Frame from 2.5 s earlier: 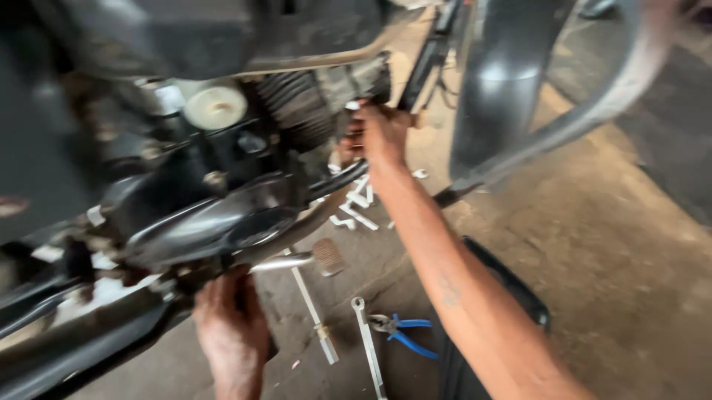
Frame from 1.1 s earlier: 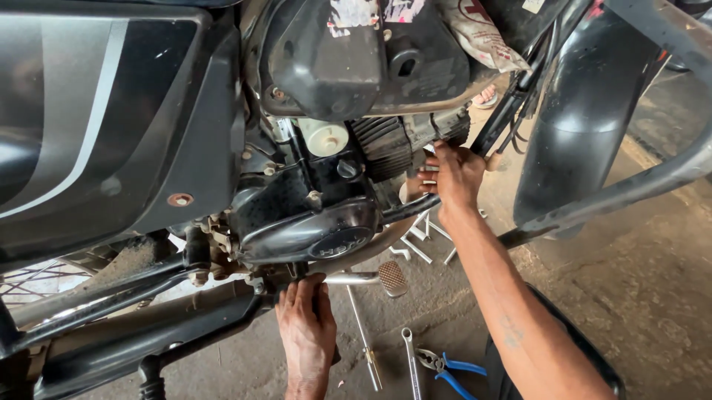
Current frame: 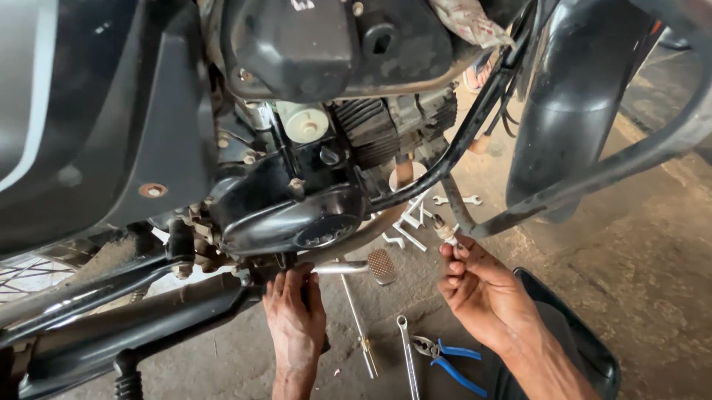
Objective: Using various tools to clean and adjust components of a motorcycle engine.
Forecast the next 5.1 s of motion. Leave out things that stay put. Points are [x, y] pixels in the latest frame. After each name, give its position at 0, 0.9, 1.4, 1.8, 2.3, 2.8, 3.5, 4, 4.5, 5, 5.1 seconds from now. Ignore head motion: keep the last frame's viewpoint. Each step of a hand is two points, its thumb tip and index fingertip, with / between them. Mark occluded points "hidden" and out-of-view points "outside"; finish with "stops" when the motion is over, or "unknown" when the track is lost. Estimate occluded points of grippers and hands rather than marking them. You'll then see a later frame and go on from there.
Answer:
spark plug: [446, 233] [397, 371] stops
thin metal hacksaw blade: hidden hidden hidden hidden hidden hidden hidden hidden [366, 380] outside outside
left hand: [312, 278]/[310, 269] [331, 315]/[314, 314] unknown
right hand: [465, 256]/[462, 245] [449, 331]/[443, 326] [535, 263]/[545, 256] unknown

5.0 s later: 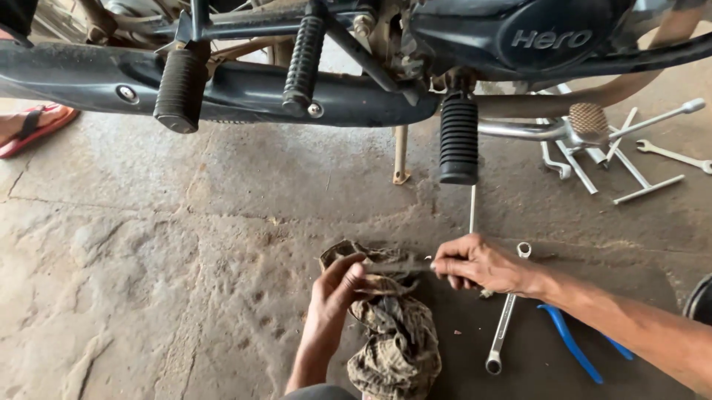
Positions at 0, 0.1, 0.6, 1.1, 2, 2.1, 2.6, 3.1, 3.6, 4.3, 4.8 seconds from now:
dirty brown rag: [389, 328] [389, 328] [381, 319] [361, 253] [371, 258] [373, 246] [370, 270] [379, 252] [367, 300] [367, 334] [391, 349]
thin metal hacksaw blade: [398, 267] [389, 282] [358, 249] hidden hidden hidden hidden hidden hidden [291, 241] [468, 209]
left hand: [366, 274]/[358, 265] [354, 267]/[365, 263] [346, 283]/[358, 279] [357, 274]/[368, 277] [375, 295]/[383, 303] [379, 296]/[385, 308] [374, 295]/[382, 309] [367, 296]/[379, 307] [345, 259]/[345, 261] [251, 225]/[255, 227] [436, 259]/[440, 265]
right hand: [437, 262]/[445, 277] [427, 267]/[436, 280] [391, 343]/[389, 287] [357, 255]/[355, 254] [380, 257]/[375, 252] [399, 234]/[394, 232] [378, 257]/[379, 261] [390, 247]/[385, 250] [370, 281]/[359, 280] [381, 362]/[378, 333] [458, 220]/[465, 240]

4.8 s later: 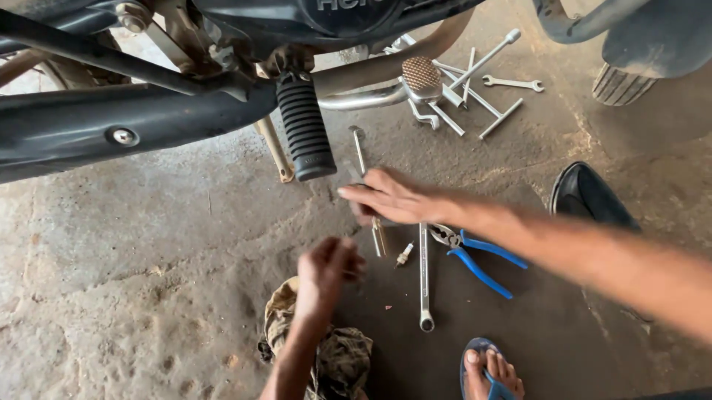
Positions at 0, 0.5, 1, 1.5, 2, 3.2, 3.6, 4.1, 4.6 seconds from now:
spark plug: [404, 256] [396, 255] [377, 239] [292, 69] hidden [349, 139] [382, 163] [385, 164] [376, 134]
dirty brown rag: [323, 347] [307, 344] [262, 383] hidden hidden hidden hidden hidden hidden
thin metal hacksaw blade: [355, 182] [390, 249] [394, 216] [362, 96] [370, 161] [387, 124] [383, 115] [375, 115] [400, 105]
left hand: [342, 240]/[348, 245] [331, 352]/[317, 331] [319, 282]/[318, 269] [309, 113]/[307, 93] unknown
right hand: [348, 197]/[362, 213] [409, 254]/[402, 242] [385, 253]/[382, 258] [346, 163]/[335, 163] [365, 195]/[359, 179] [473, 170]/[417, 86] [453, 155]/[410, 82] [434, 161]/[383, 92] [469, 162]/[418, 89]

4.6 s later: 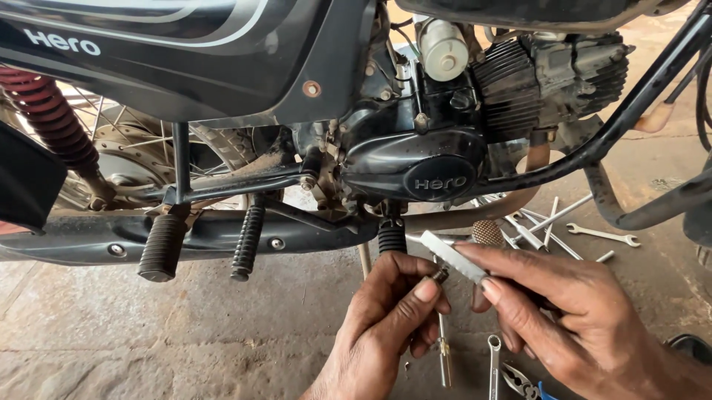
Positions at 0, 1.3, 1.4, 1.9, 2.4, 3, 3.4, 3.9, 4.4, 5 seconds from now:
spark plug: [436, 279] [490, 96] [497, 106] [503, 115] [499, 114] [499, 116] [496, 116] [470, 160] [482, 171] [468, 157]
thin metal hacksaw blade: [455, 258] [501, 71] [520, 54] [525, 101] [513, 100] [513, 99] [509, 100] [505, 120] [508, 117] [517, 131]
left hand: [423, 279]/[432, 276] [476, 106]/[483, 104] [484, 110]/[490, 113] [493, 122]/[500, 127] [489, 121]/[498, 128] [487, 121]/[498, 131] [487, 122]/[499, 129] [501, 155]/[488, 153] [497, 179]/[493, 154] [494, 158]/[479, 146]
right hand: [496, 300]/[467, 251] [535, 105]/[508, 66] [552, 97]/[529, 52] [560, 142]/[540, 97] [546, 140]/[530, 95] [550, 139]/[531, 97] [541, 139]/[526, 98] [520, 156]/[509, 114] [529, 162]/[507, 128] [543, 168]/[522, 123]

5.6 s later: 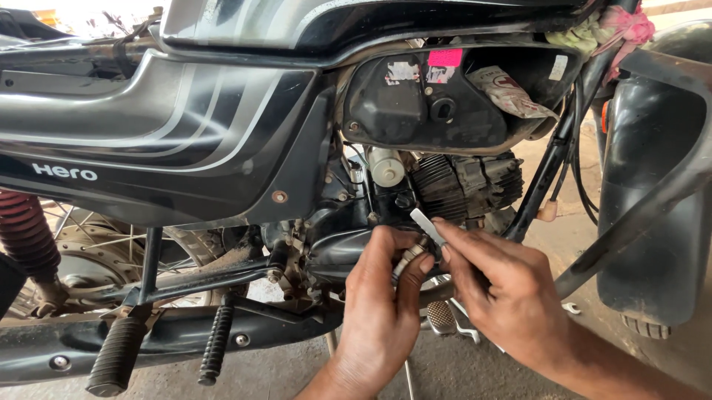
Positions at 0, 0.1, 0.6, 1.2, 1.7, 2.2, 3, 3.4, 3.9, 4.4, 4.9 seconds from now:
spark plug: [411, 256] [414, 259] [410, 261] [405, 254] [425, 270] [413, 252] [409, 253] [415, 260] [412, 266] [406, 259] [414, 265]
thin metal hacksaw blade: [428, 228] [429, 232] [425, 232] [434, 231] [427, 231] [438, 232] [437, 228] [435, 230] [429, 229] [434, 236] [442, 222]
left hand: [426, 260]/[412, 248] [425, 265]/[416, 248] [426, 267]/[418, 251] [422, 255]/[414, 245] [432, 279]/[428, 263] [421, 254]/[416, 249] [427, 259]/[415, 246] [428, 265]/[421, 247] [434, 268]/[425, 252] [428, 261]/[415, 246] [437, 272]/[421, 256]
right hand: [445, 253]/[436, 220] [444, 256]/[433, 226] [440, 257]/[427, 223] [450, 259]/[434, 222] [439, 252]/[429, 221] [457, 260]/[438, 224] [453, 258]/[437, 221] [449, 259]/[435, 222] [448, 253]/[425, 220] [453, 265]/[436, 226] [457, 257]/[443, 220]

